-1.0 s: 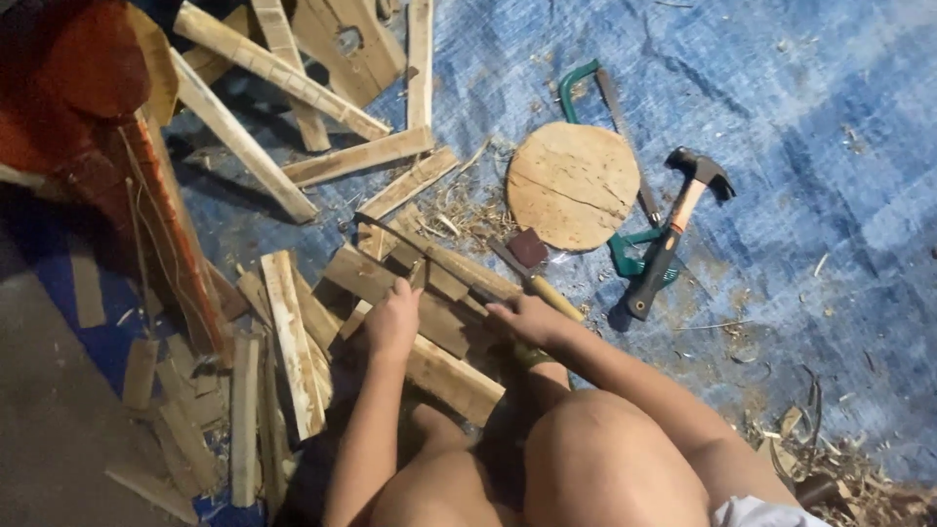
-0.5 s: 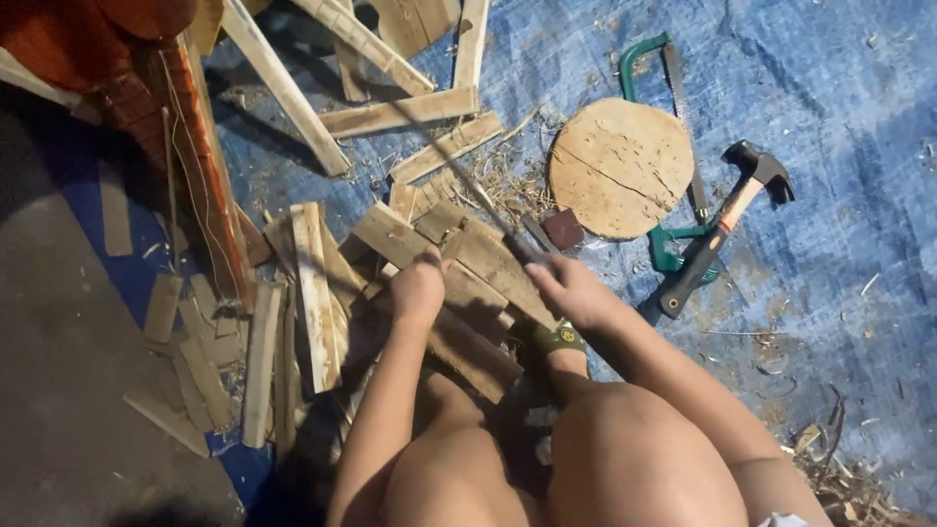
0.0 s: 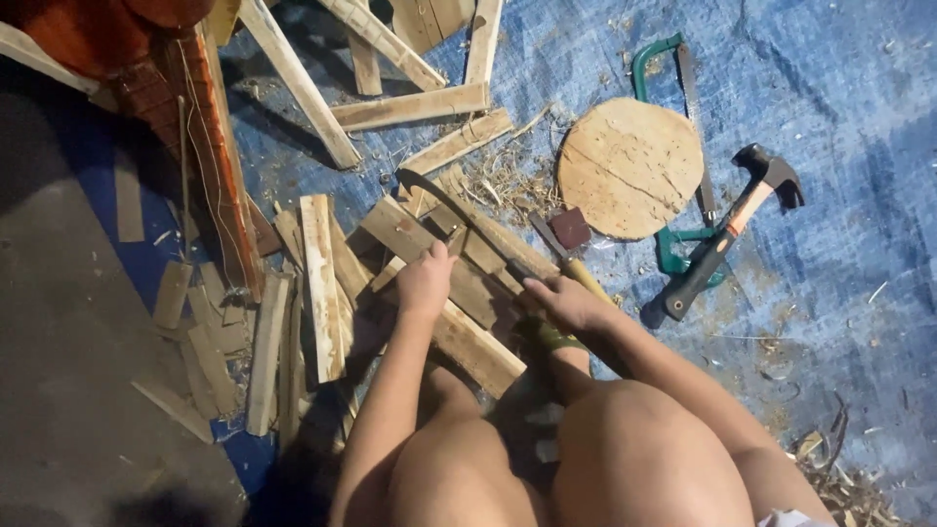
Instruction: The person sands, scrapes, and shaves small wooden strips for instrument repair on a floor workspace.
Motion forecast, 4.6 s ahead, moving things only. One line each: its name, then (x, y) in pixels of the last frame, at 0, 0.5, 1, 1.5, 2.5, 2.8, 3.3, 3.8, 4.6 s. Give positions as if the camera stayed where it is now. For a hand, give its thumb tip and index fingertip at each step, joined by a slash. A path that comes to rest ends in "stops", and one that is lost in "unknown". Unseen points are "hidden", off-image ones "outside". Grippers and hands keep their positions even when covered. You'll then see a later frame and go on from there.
curved billhook machete: (479, 231) (478, 230) (482, 229) (479, 230) (482, 230) (499, 187) (482, 227) (484, 251) (458, 240)
small thin wooden strip: (457, 242) (461, 242) (461, 241) (463, 240) (464, 242) (464, 240) (464, 240) (447, 269) (429, 279)
left hand: (455, 261)/(436, 258) (455, 260)/(439, 259) (458, 261)/(442, 256) (458, 263)/(442, 257) (454, 258)/(441, 259) (453, 257)/(442, 262) (456, 260)/(441, 257) (448, 267)/(429, 263) (451, 301)/(445, 309)
right hand: (525, 282)/(539, 308) (518, 285)/(534, 308) (532, 286)/(550, 309) (522, 283)/(539, 297) (529, 284)/(548, 308) (542, 262)/(549, 284) (532, 282)/(547, 302) (527, 301)/(547, 289) (550, 305)/(550, 276)

